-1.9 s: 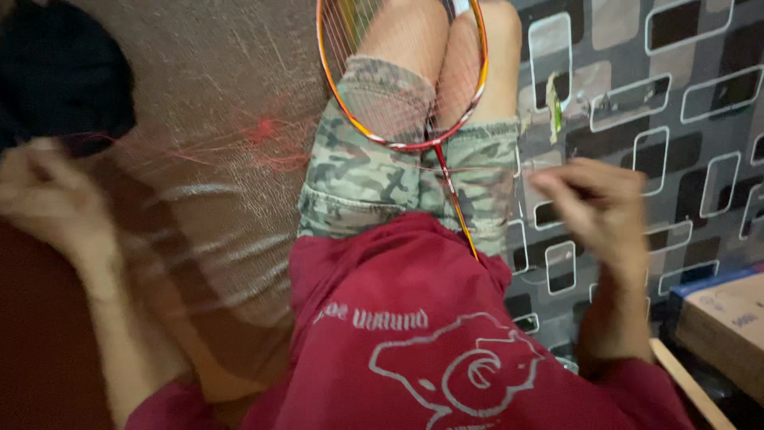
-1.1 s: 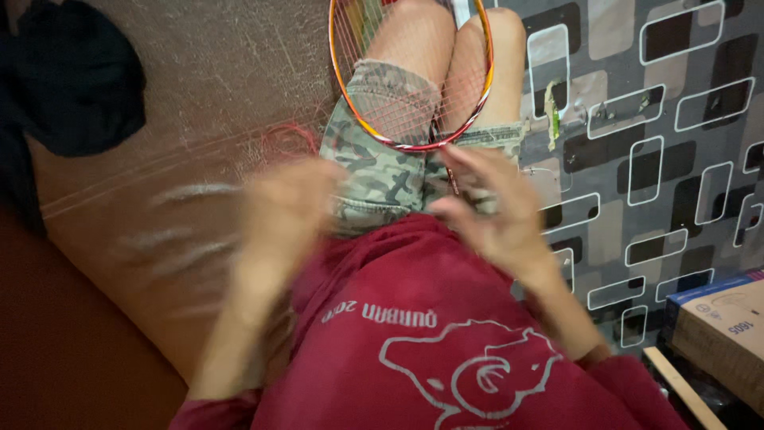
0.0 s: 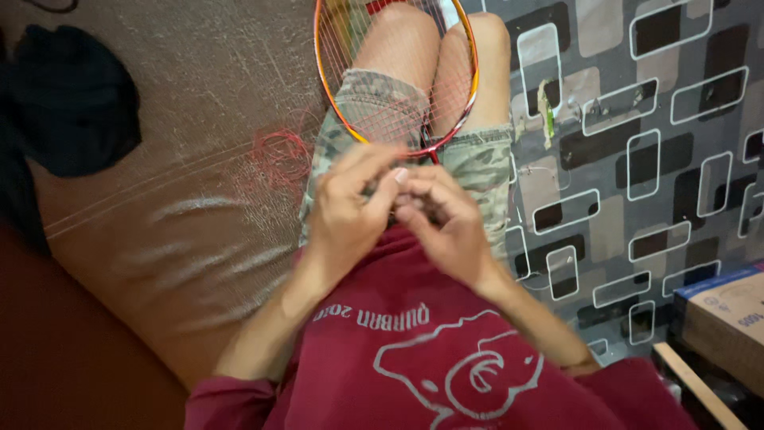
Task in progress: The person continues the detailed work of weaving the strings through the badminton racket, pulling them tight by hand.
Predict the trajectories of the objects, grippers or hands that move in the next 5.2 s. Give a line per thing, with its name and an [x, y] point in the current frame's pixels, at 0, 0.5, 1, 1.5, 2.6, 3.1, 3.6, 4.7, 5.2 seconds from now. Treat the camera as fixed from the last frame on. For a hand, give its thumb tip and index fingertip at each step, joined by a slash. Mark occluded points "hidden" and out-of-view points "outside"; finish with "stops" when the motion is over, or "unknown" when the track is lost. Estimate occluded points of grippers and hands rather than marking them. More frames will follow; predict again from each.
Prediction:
orange and red badminton racket: [399, 84] [402, 83] [436, 81] [439, 81] [430, 85] [428, 87] [407, 85] [398, 86] [401, 90]
thin red racket string: [282, 155] [254, 166] [256, 166] [255, 169] [253, 170] [262, 165] [257, 167] [294, 168] [253, 166]
left hand: [404, 171]/[410, 152] [327, 103]/[332, 95] [355, 121]/[358, 117] [355, 135]/[361, 135] [352, 127]/[334, 101] [350, 124]/[337, 93] [356, 119]/[354, 97] [278, 87]/[239, 53] [352, 114]/[343, 105]
right hand: [396, 206]/[398, 182] [419, 147]/[425, 134] [449, 148]/[447, 141] [451, 147]/[448, 142] [435, 156]/[437, 147] [433, 163]/[436, 159] [396, 114]/[392, 101] [357, 107]/[360, 106] [364, 92]/[366, 88]

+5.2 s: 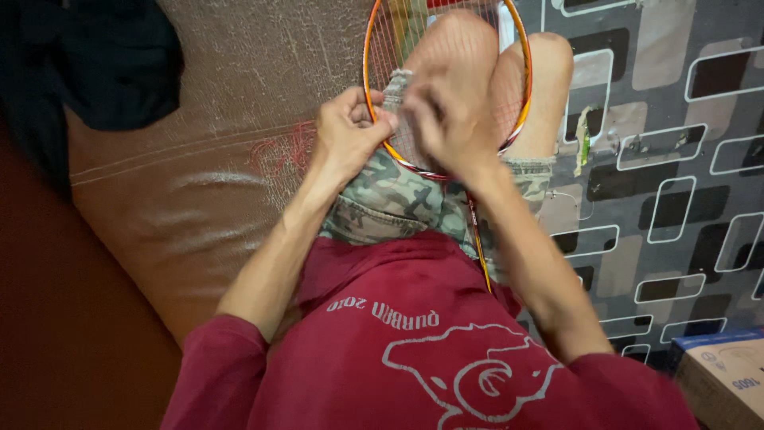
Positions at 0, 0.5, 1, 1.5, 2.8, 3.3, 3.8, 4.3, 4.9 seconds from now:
orange and red badminton racket: [449, 100] [443, 104] [444, 135] [440, 134] stops
thin red racket string: [286, 153] [283, 146] [284, 153] [285, 152] [277, 151] [276, 149] [326, 161] [327, 158] [333, 156]
left hand: [395, 117]/[387, 106] [389, 105]/[383, 85] [388, 94]/[376, 76] [393, 83]/[384, 58] [427, 64]/[426, 27] [418, 59]/[418, 29] [431, 63]/[443, 31] [444, 72]/[464, 37] [453, 60]/[463, 32]
right hand: [412, 99]/[416, 94] outside [457, 22]/[462, 21] [404, 70]/[404, 61] [464, 44]/[465, 48] [462, 54]/[460, 45] [450, 55]/[439, 47] [459, 65]/[460, 42] [500, 61]/[492, 54]

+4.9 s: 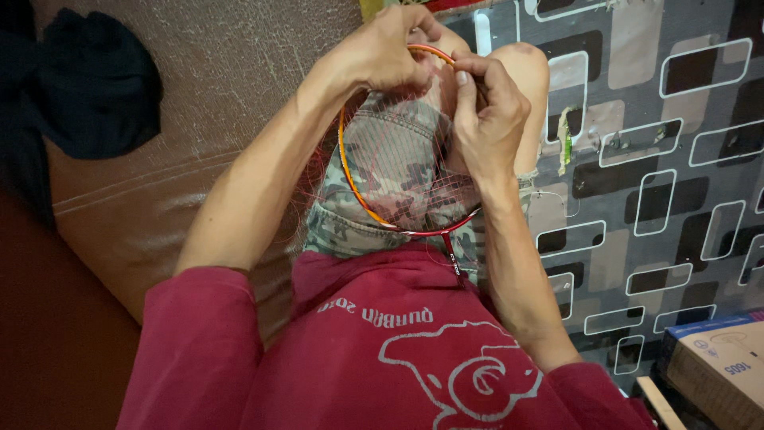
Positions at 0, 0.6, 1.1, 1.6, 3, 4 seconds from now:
orange and red badminton racket: [413, 148] [413, 151] [408, 161] [406, 165] [401, 112] [400, 113]
thin red racket string: [313, 172] [311, 174] [307, 174] [308, 186] [287, 169] [284, 168]
left hand: [425, 72]/[433, 44] [428, 86]/[442, 57] [424, 103]/[445, 72] [431, 102]/[450, 79] [433, 105]/[440, 111] [466, 119]/[461, 125]
right hand: [468, 74]/[460, 67] [479, 79]/[474, 61] [446, 102]/[441, 96] [466, 108]/[463, 92] [483, 133]/[488, 107] [485, 129]/[488, 102]

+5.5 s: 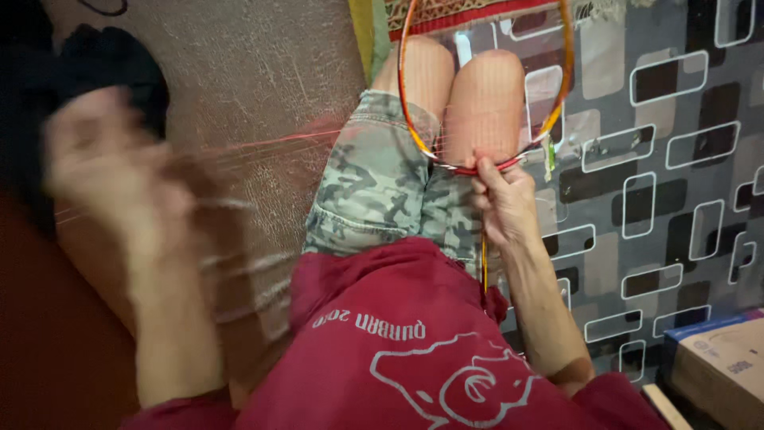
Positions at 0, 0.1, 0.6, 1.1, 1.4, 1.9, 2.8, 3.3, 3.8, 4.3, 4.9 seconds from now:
orange and red badminton racket: [485, 90] [477, 93] [472, 95] [470, 98] [470, 98] [469, 99] [444, 96] [441, 92] [440, 95] [427, 121] [423, 157]
thin red racket string: [304, 137] [305, 147] [300, 146] [300, 149] [299, 148] [301, 147] [298, 147] [294, 146] [295, 146] [285, 149] [282, 156]
left hand: [107, 95]/[107, 109] [53, 131]/[65, 132] [380, 123]/[389, 129] [384, 131]/[391, 137] [382, 133]/[390, 138] [388, 131]/[394, 138] [382, 119]/[379, 104] [382, 120]/[381, 109] [376, 112]/[376, 99] [362, 121]/[353, 105] [361, 135]/[352, 109]
right hand: [480, 161]/[477, 153] [473, 161]/[471, 155] [471, 164]/[467, 159] [473, 164]/[468, 158] [474, 164]/[467, 157] [473, 164]/[468, 158] [478, 156]/[543, 139] [384, 116]/[383, 106] unknown

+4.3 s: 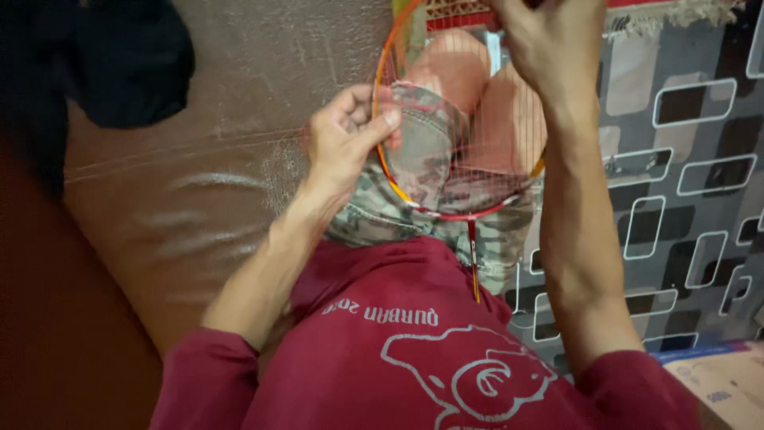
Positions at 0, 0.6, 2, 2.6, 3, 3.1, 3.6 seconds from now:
orange and red badminton racket: [463, 122] [454, 159] [447, 202] [445, 209] [442, 213] stops
thin red racket string: [313, 134] [308, 141] [320, 146] [327, 144] [328, 144] stops
left hand: [396, 114]/[388, 96] [392, 129]/[385, 100] [415, 140]/[406, 118] [420, 157]/[420, 127] [430, 155]/[431, 119] [430, 153]/[431, 118] [444, 158]/[448, 121]
right hand: outside/[503, 15] [470, 49]/[472, 41] [431, 134]/[429, 134] [483, 134]/[481, 127] [478, 138]/[477, 132] [478, 140]/[476, 133] [456, 166]/[455, 155]

